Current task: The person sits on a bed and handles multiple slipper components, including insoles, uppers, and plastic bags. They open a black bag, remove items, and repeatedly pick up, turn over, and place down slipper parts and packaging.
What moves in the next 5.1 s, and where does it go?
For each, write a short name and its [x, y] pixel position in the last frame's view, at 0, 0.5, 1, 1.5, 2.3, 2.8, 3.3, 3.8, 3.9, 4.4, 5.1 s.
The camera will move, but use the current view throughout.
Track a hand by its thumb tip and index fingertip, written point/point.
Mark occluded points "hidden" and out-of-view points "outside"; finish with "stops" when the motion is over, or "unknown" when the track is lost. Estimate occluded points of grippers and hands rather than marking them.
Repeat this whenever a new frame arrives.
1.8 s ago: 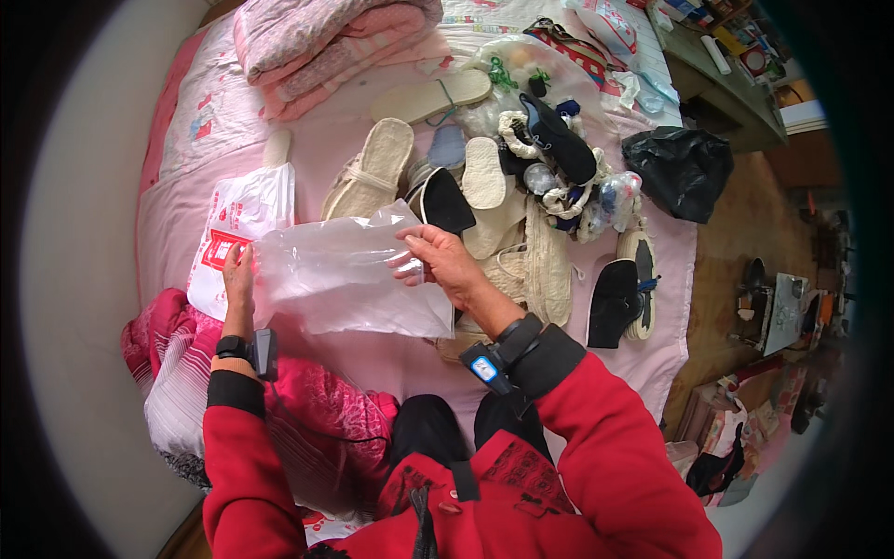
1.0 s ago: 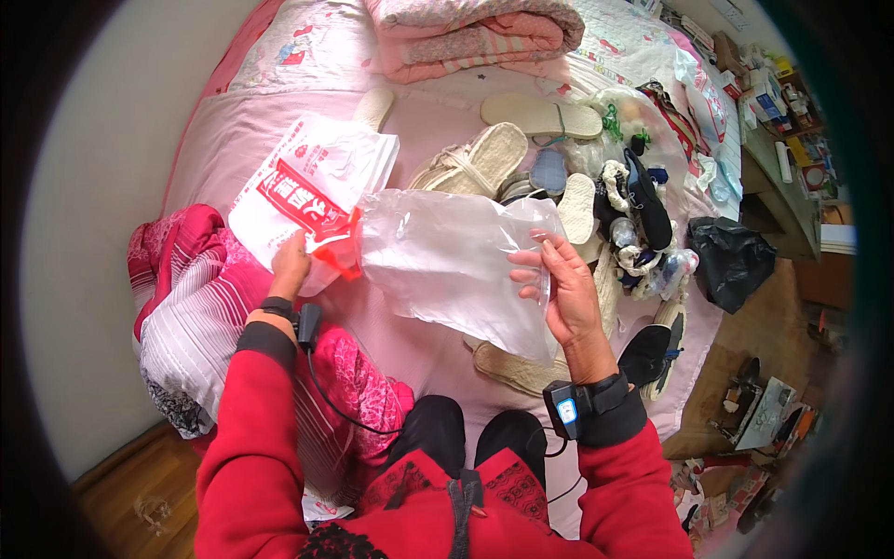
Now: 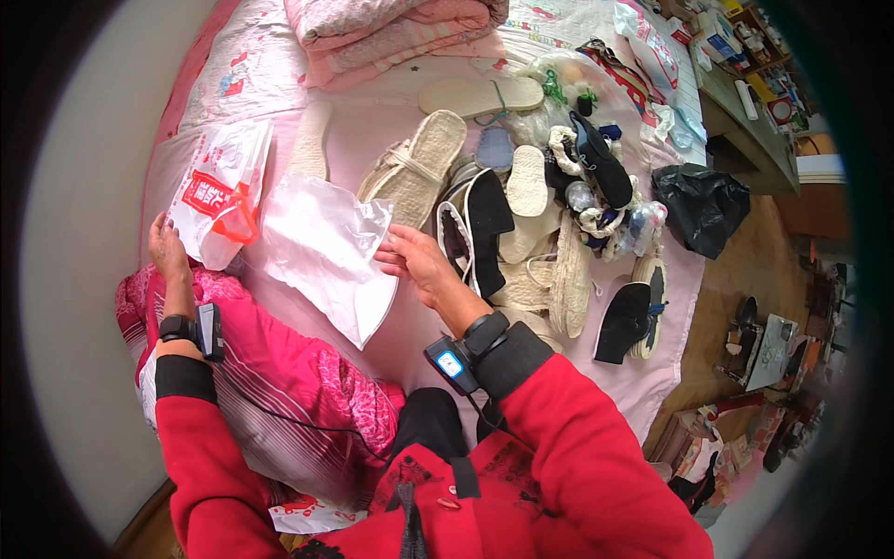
clear plastic bag: [330, 256] [348, 277] stops
single cream cloth sole: [310, 143] [310, 143] [310, 143] [310, 143] [310, 143] [310, 143] [310, 143] [309, 135] [307, 131] [518, 153] [607, 269]
cream sole bundle tied with white string: [570, 275] [570, 275] [570, 275] [570, 275] [570, 275] [563, 273] [559, 274] [558, 277] [560, 274] [563, 278] [584, 303]
left hand: [164, 226]/[162, 215] [119, 256]/[116, 244] [98, 383]/[94, 368] unknown
right hand: [390, 237]/[387, 228] [586, 276]/[578, 270] [696, 272]/[691, 268] [659, 261]/[654, 256] [594, 277]/[592, 266] [551, 286]/[578, 245] [558, 290]/[579, 247] [555, 289]/[577, 247] [554, 288]/[576, 246] [561, 263]/[574, 239] [634, 288]/[633, 275]

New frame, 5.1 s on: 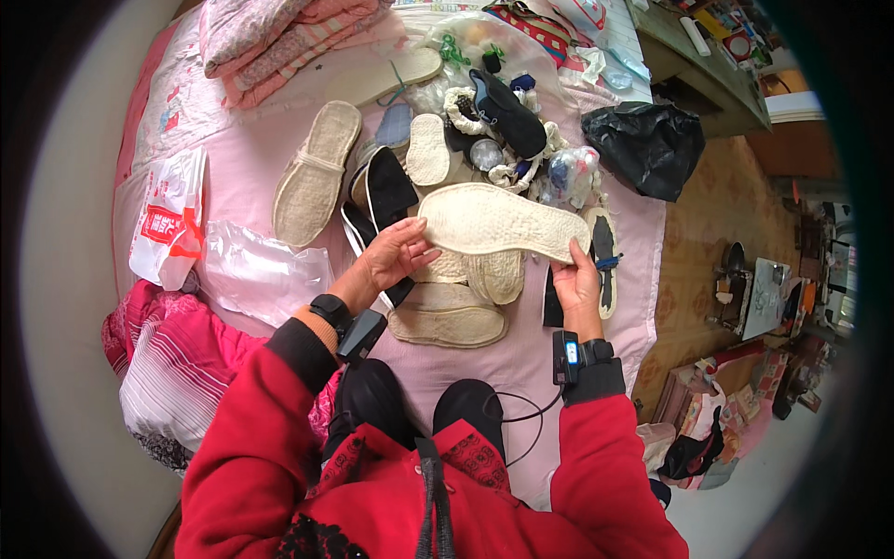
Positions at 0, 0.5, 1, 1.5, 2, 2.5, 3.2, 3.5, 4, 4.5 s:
single cream cloth sole: [503, 224] [467, 243] [514, 252] [513, 248] [502, 247] [498, 248] [494, 250] [495, 250] [494, 252] hidden
black shoe upper with blue lining: [555, 298] [555, 298] [568, 280] [571, 256] [571, 256] [571, 256] [567, 249] [568, 254] [563, 254] [585, 257]
sole bundle tied with blue strip: [602, 261] [602, 261] [602, 261] [592, 261] [592, 255] [631, 273] stops
left hand: [422, 221]/[429, 219] [443, 237]/[438, 230] [489, 256]/[488, 243] [481, 256]/[480, 242] [485, 255]/[484, 242] stops
right hand: [566, 242]/[567, 229] [499, 293]/[500, 276] [571, 281]/[587, 270] [593, 267]/[612, 251] [585, 288]/[619, 258] [617, 288]/[647, 276] [552, 272]/[587, 238] [565, 276]/[590, 258] [563, 275]/[577, 269] [584, 278]/[589, 267]

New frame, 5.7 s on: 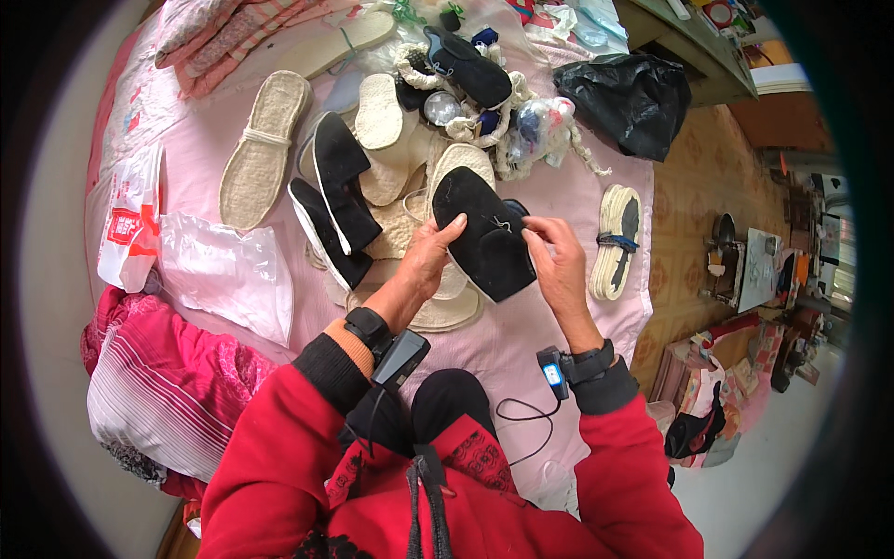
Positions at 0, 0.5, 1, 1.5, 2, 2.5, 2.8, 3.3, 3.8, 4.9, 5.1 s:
black shoe upper with blue lining: [483, 233] [473, 249] [465, 250] [455, 243] [450, 247] [435, 236] [434, 238] [434, 233] [435, 229] stops
left hand: [466, 218]/[472, 213] [467, 230]/[477, 230] [455, 220]/[469, 223] [462, 228]/[468, 227] [454, 226]/[460, 225] [452, 204]/[453, 208] [413, 189]/[436, 204] [392, 195]/[422, 199] [399, 193]/[429, 197] [406, 190]/[436, 196] [408, 189]/[440, 196]
right hand: [526, 238]/[534, 221] [497, 255]/[501, 257] [493, 261]/[495, 261] [486, 250]/[488, 254] [481, 251]/[482, 254] [476, 249]/[476, 250] [480, 251]/[480, 257] [503, 233]/[499, 233] [487, 246]/[478, 231] [486, 255]/[477, 239] [485, 253]/[485, 244]

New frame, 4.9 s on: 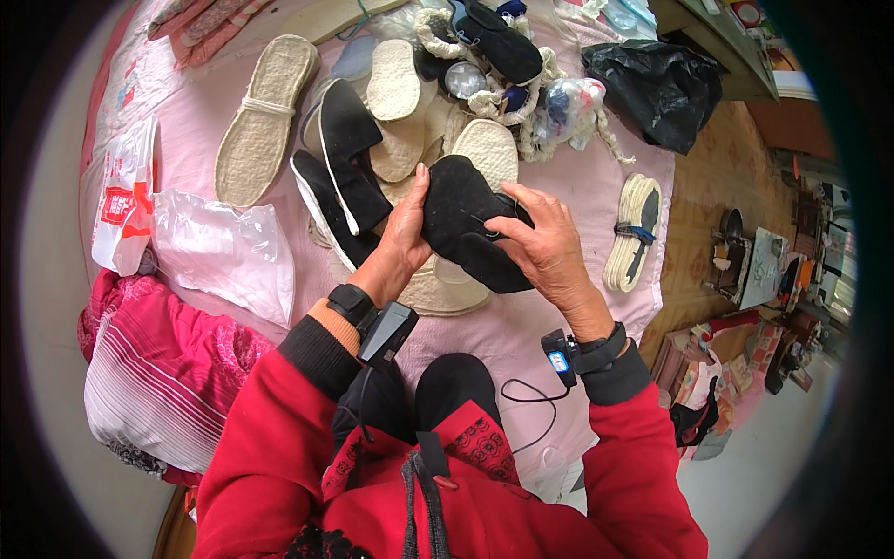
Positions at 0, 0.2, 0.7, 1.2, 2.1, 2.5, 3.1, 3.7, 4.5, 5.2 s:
black shoe upper with blue lining: [474, 225] [474, 224] [477, 222] [484, 225] [486, 227] [488, 233] [495, 234] [496, 238] [493, 245] [484, 242]
left hand: [421, 167]/[453, 174] [424, 166]/[457, 174] [420, 165]/[453, 171] [426, 164]/[459, 173] [488, 232]/[486, 207] [484, 220]/[488, 209] [498, 232]/[497, 215] [502, 236]/[502, 218] [502, 237]/[496, 227] [493, 227]/[486, 219]
right hand: [508, 242]/[500, 226] [506, 240]/[508, 232] [521, 247]/[527, 240] [540, 236]/[548, 220] [510, 236]/[512, 233] [513, 233]/[509, 238] [519, 234]/[516, 238] [519, 236]/[521, 239] [510, 246]/[511, 254] [500, 241]/[501, 248]

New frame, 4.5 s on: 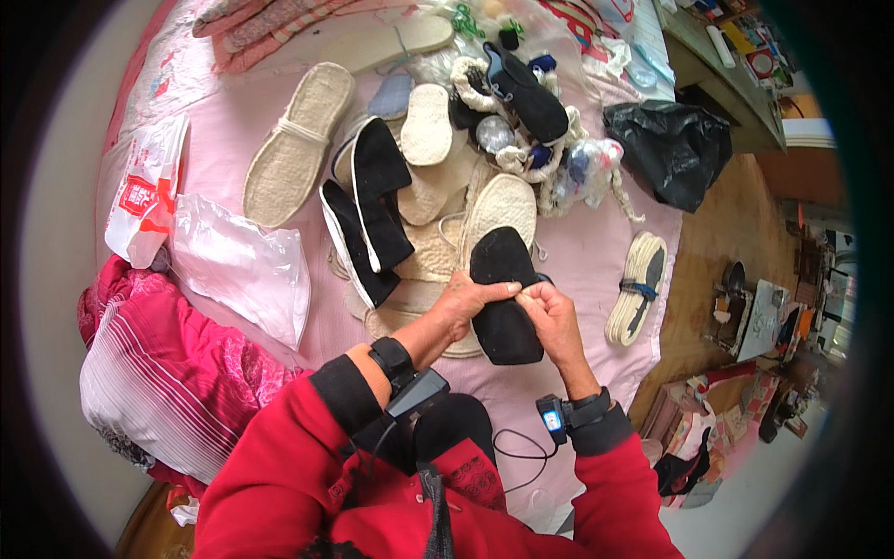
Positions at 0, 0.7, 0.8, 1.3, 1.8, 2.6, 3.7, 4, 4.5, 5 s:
black shoe upper with blue lining: [506, 295] [496, 293] [494, 293] [490, 288] [486, 289] [506, 287] [503, 276] [506, 286] [517, 288] [521, 274]
left hand: [515, 289]/[511, 278] [508, 278]/[501, 270] [506, 278]/[500, 269] [492, 250]/[491, 254] [489, 238]/[488, 238] [442, 209]/[442, 229] [474, 225]/[492, 236] [478, 235]/[487, 239] [494, 271]/[504, 271] [489, 254]/[499, 251]
right hand: [522, 297]/[522, 305] [513, 291]/[513, 298] [512, 292]/[511, 298] [509, 294]/[507, 300] [509, 297]/[508, 304] [524, 297]/[522, 304] [562, 255]/[566, 236] [530, 273]/[528, 256] [541, 270]/[538, 255] [546, 268]/[543, 250]

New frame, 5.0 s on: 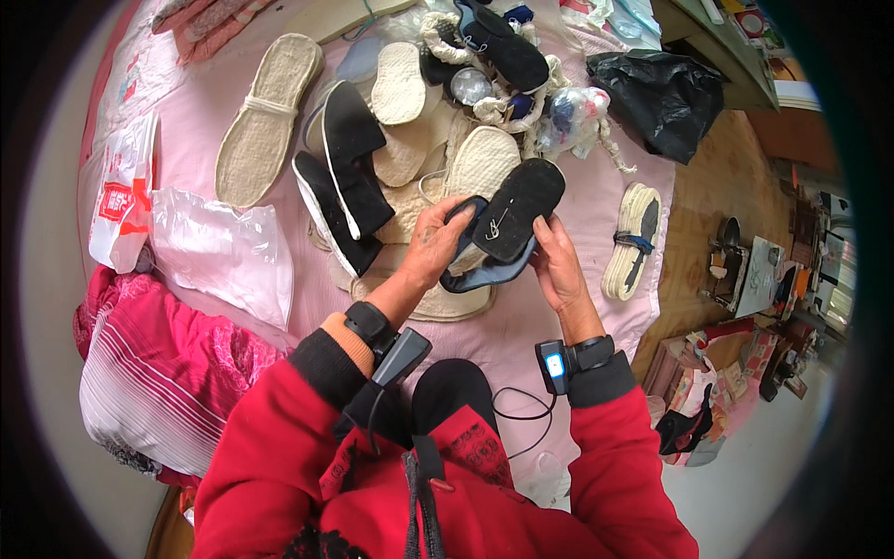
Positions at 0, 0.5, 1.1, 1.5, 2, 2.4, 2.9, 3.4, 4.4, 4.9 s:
black shoe upper with blue lining: [506, 226] [495, 222] [531, 222] [567, 221] [617, 233] stops
black shoe upper with white trim: [355, 157] [355, 157] [354, 152] [369, 167] [509, 228] [509, 243] [482, 245] [497, 236] [492, 270] [510, 270]
left hand: [473, 211]/[483, 207] [494, 222]/[502, 207] [354, 157]/[324, 147] [354, 165]/[354, 161] [475, 215]/[489, 219] [486, 234]/[493, 242] [469, 232]/[476, 239] [447, 205]/[465, 209] [468, 230]/[478, 242] [485, 294]/[489, 291]
right hand: [534, 222]/[531, 204] [490, 258]/[502, 223] [540, 252]/[547, 233] [571, 247]/[579, 234] [562, 232]/[568, 213] [527, 228]/[505, 220] [493, 235]/[491, 222] [535, 232]/[538, 228] [509, 253]/[513, 244] [566, 221]/[558, 220]

